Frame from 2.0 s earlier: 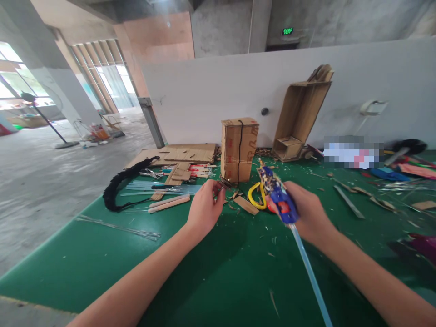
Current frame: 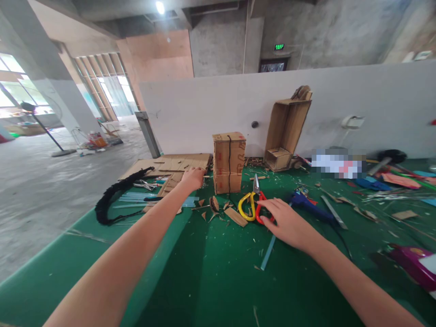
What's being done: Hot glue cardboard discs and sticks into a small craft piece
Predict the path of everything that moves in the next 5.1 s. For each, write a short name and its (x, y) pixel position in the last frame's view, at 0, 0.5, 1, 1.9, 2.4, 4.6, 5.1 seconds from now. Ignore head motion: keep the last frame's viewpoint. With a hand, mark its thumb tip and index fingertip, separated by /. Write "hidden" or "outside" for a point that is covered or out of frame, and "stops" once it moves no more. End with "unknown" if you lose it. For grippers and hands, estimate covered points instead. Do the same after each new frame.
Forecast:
thin wooden stick: hidden hidden hidden (225, 198) (253, 201) (248, 220) (248, 219)
long cardboard strip: (166, 187) (166, 187) (166, 187) (166, 187) (166, 187) hidden (175, 186)
left hand: (201, 178)/(205, 175) (205, 177)/(207, 176) (203, 167)/(206, 166) (228, 201)/(230, 204) (240, 214)/(244, 219) unknown
right hand: (264, 216)/(256, 204) (267, 217)/(257, 208) (268, 218)/(256, 210) (253, 214)/(245, 194) (251, 184)/(247, 200) (265, 191)/(254, 196) (265, 192)/(255, 197)

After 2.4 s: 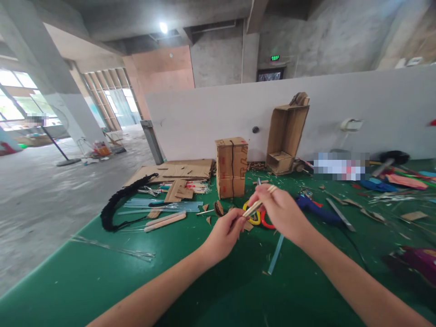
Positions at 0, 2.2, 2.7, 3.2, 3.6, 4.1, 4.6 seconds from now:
thin wooden stick: (259, 203) (255, 222) (255, 221) (258, 220) (257, 220) (240, 218) (226, 206)
teal-handled cutting pliers: (159, 204) hidden hidden (169, 197) (167, 167) (190, 157) (258, 209)
long cardboard strip: (173, 191) hidden (180, 190) (180, 190) (185, 174) (184, 181) (183, 189)
right hand: (257, 185)/(253, 202) (271, 192)/(260, 198) (271, 193)/(260, 199) (273, 190)/(261, 198) (273, 190)/(261, 196) (261, 201)/(266, 187) (255, 232)/(239, 211)

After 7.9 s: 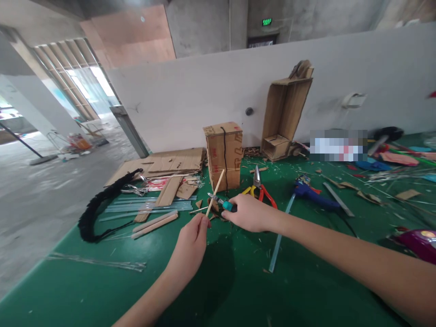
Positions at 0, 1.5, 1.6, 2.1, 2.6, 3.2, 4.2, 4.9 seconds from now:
thin wooden stick: (215, 193) (205, 203) (204, 204) (199, 202) (221, 218) (209, 219) (220, 214) (222, 218)
teal-handled cutting pliers: (224, 204) (222, 195) (226, 192) (243, 201) (223, 231) (238, 227) (238, 215) (237, 218)
left hand: (207, 217)/(209, 228) (200, 213)/(202, 223) (201, 214)/(201, 224) (193, 212)/(194, 216) (163, 174)/(166, 166) (222, 218)/(227, 217) (223, 222)/(221, 221) (226, 224)/(223, 226)
right hand: (222, 212)/(230, 218) (220, 206)/(234, 215) (222, 204)/(235, 216) (234, 211)/(231, 211) (227, 243)/(220, 226) (232, 242)/(224, 228) (237, 225)/(234, 205) (238, 227)/(234, 214)

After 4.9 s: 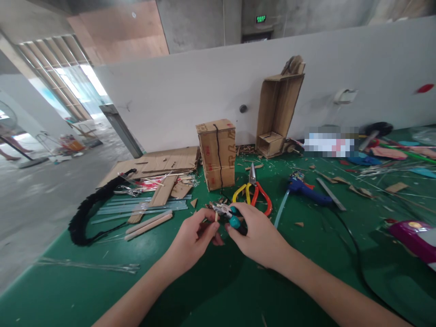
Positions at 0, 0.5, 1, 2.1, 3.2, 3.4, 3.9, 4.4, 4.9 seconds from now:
teal-handled cutting pliers: (231, 216) (232, 216) (241, 207) (234, 214) (235, 216) (234, 215) (235, 217) (235, 213) (236, 213)
right hand: (232, 226)/(228, 213) (234, 225)/(231, 216) (236, 211)/(242, 216) (233, 220)/(232, 205) (235, 220)/(237, 215) (235, 221)/(239, 216) (235, 220)/(241, 219) (235, 220)/(235, 207) (234, 217)/(239, 213)

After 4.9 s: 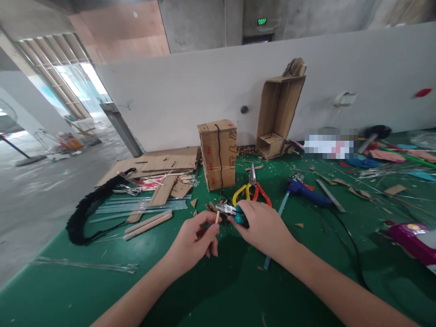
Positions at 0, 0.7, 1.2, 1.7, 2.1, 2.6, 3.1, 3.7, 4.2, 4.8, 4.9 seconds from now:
glued cardboard discs: hidden (209, 202) (209, 202) (209, 202) (209, 202) (209, 202) (209, 202) (230, 216) (230, 219) (241, 207) (240, 208)
thin wooden stick: (217, 218) (198, 206) (198, 208) (201, 212) (202, 212) (205, 196) (204, 201) (218, 216) (217, 218) (216, 211) (216, 210)
teal-handled cutting pliers: (236, 213) (244, 198) (243, 193) (248, 195) (248, 195) (243, 195) (239, 195) (252, 194) stops
red and yellow scissors: (253, 192) (253, 192) (261, 176) stops
short cardboard strip: (230, 213) (230, 213) (230, 213) (226, 214) (210, 211) (184, 201) (184, 201) (184, 201) (184, 201) (184, 201) (193, 200)
left hand: (220, 224)/(221, 227) (203, 215)/(200, 215) (203, 211)/(197, 220) (205, 212)/(201, 221) (207, 213)/(210, 215) (208, 200)/(209, 204) (208, 201)/(210, 205) (214, 217)/(219, 217) (215, 218)/(216, 219) (191, 199)/(196, 196) (189, 198)/(194, 194)
right hand: (234, 217)/(239, 214) (239, 205)/(245, 213) (239, 200)/(245, 187) (233, 219)/(235, 217) (229, 226)/(216, 212) (247, 201)/(245, 187) (240, 204)/(237, 187) (230, 226)/(222, 208) (231, 229)/(223, 216) (238, 215)/(234, 198) (236, 216)/(232, 198)

